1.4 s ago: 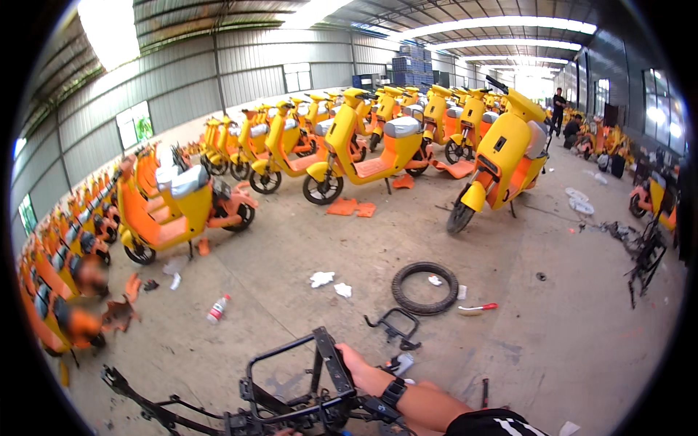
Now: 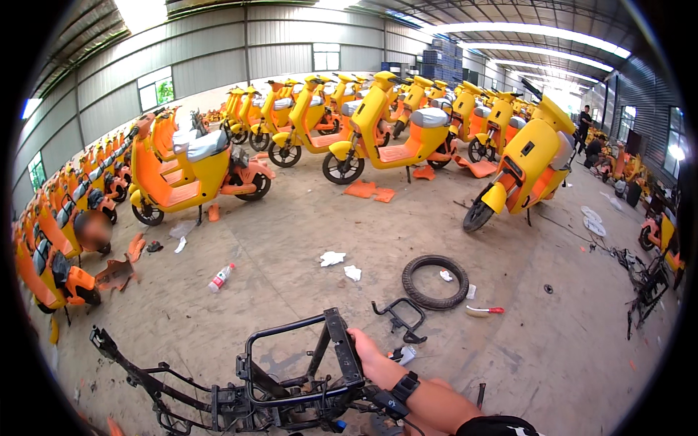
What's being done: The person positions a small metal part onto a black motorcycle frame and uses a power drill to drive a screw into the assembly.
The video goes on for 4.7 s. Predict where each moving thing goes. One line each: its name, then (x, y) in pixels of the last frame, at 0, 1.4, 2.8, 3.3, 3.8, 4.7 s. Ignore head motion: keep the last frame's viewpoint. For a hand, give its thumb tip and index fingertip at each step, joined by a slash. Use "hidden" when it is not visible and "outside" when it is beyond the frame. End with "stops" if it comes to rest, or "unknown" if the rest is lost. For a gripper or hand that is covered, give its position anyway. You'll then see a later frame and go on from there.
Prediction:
left hand: outside outside (312, 347)/(318, 344) (324, 344)/(327, 345) stops
right hand: (348, 330)/(336, 342) (346, 329)/(332, 340) (335, 330)/(321, 341) (341, 329)/(328, 340) (343, 333)/(328, 340) (346, 338)/(333, 345)

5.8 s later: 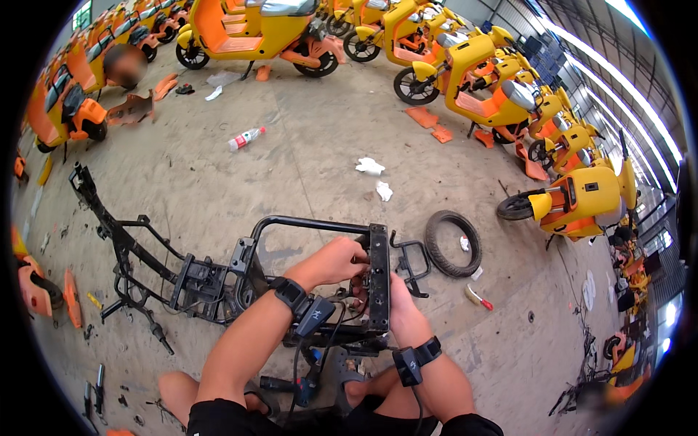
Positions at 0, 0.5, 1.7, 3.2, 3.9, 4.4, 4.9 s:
left hand: (365, 269)/(368, 263) (352, 267)/(351, 260) (352, 268)/(351, 263) (344, 264)/(338, 263) (341, 262)/(334, 262) (345, 262)/(341, 263) (334, 237)/(335, 240)
right hand: (380, 269)/(364, 272) (367, 267)/(350, 269) (361, 266)/(347, 267) (364, 263)/(351, 266) (362, 262)/(349, 266) (367, 262)/(350, 262) (421, 291)/(404, 280)

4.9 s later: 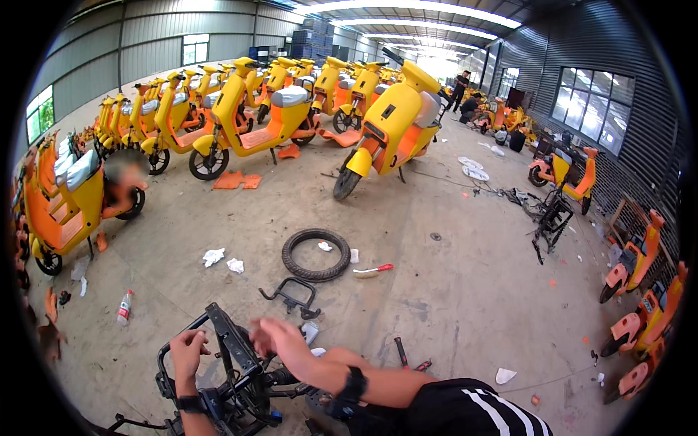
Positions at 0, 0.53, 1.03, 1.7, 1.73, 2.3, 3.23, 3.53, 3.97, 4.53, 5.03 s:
left hand: (200, 334)/(204, 335) (160, 340)/(167, 333) (173, 330)/(174, 321) (196, 336)/(200, 335) (197, 337)/(201, 337) (221, 330)/(229, 330) (224, 341)/(225, 339) stops
right hand: (263, 326)/(250, 327) outside outside outside/(264, 431) outside (322, 427)/(314, 420) (239, 333)/(229, 340) stops

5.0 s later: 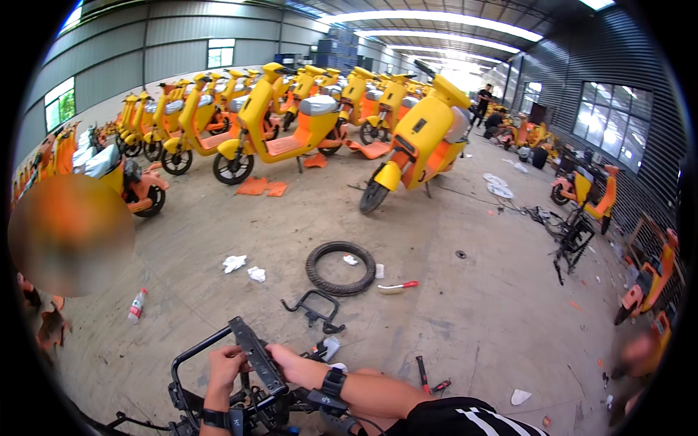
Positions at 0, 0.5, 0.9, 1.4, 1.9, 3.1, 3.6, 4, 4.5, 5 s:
left hand: (245, 356)/(246, 352) (245, 355)/(247, 354) (245, 354)/(247, 355) (244, 354)/(246, 354) (249, 354)/(249, 359) (247, 355)/(246, 361) (249, 355)/(249, 360) (246, 356)/(246, 356) (255, 352)/(253, 349) (260, 350)/(262, 347)
right hand: (261, 349)/(249, 354) (262, 348)/(249, 354) (261, 347)/(248, 353) (261, 349)/(248, 354) (260, 347)/(248, 355) (260, 348)/(250, 355) (263, 349)/(252, 356) (263, 348)/(253, 357) (273, 345)/(263, 357) (279, 340)/(266, 353)

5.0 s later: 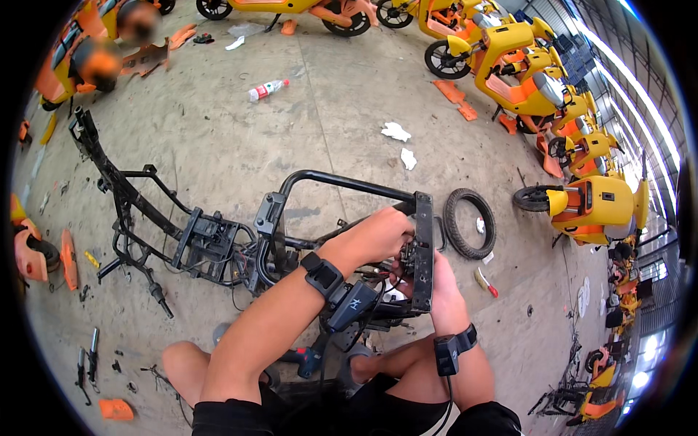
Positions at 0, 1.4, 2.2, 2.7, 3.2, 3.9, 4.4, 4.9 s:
blue and black cordless drill: (308, 359) (308, 358) (264, 369) (245, 357) (229, 363) (205, 366) (181, 360) (217, 368)
small metal latch: (407, 258) (402, 247) (389, 244) hidden hidden hidden hidden hidden
left hand: (404, 240)/(405, 238) (293, 357)/(297, 348) (272, 389)/(272, 373) (264, 367)/(271, 346) (256, 367)/(258, 350) (238, 364)/(241, 346) (211, 362)/(210, 344) (242, 365)/(239, 357)
right hand: (425, 246)/(404, 247) (437, 241)/(417, 243) (441, 239)/(426, 231) (374, 327)/(367, 316) (386, 346)/(369, 343) (369, 312)/(351, 299) (259, 348)/(251, 338) (361, 326)/(352, 320)

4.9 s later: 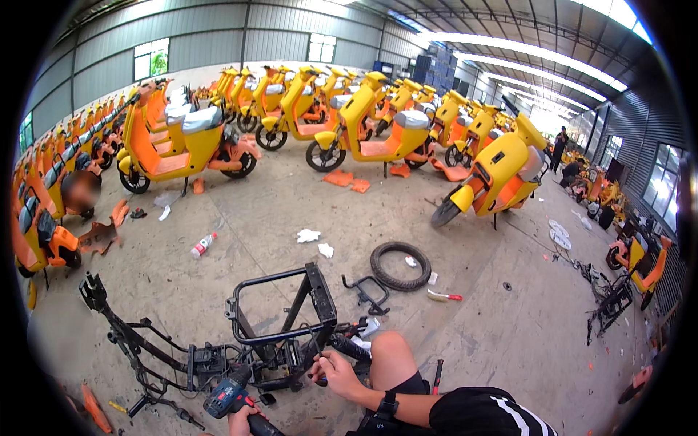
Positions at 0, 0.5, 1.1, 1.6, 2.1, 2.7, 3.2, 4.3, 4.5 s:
blue and black cordless drill: (230, 397) (248, 386) (256, 375) (258, 373) (266, 359) (275, 359) (278, 338) (279, 336) (275, 344)
left hand: (255, 410)/(251, 406) (271, 399)/(272, 391) (278, 387)/(278, 380) (276, 380)/(277, 374) (282, 367)/(286, 365) (291, 364)/(299, 359) (291, 345)/(301, 347) (296, 344)/(286, 332) (294, 352)/(291, 353)
right hand: (322, 358)/(316, 359) (333, 353)/(328, 355) (327, 376)/(323, 374) (336, 354)/(329, 352) (351, 309)/(347, 306) (333, 305)/(317, 311) (334, 304)/(319, 310) (343, 310)/(329, 316) (339, 306)/(325, 314)

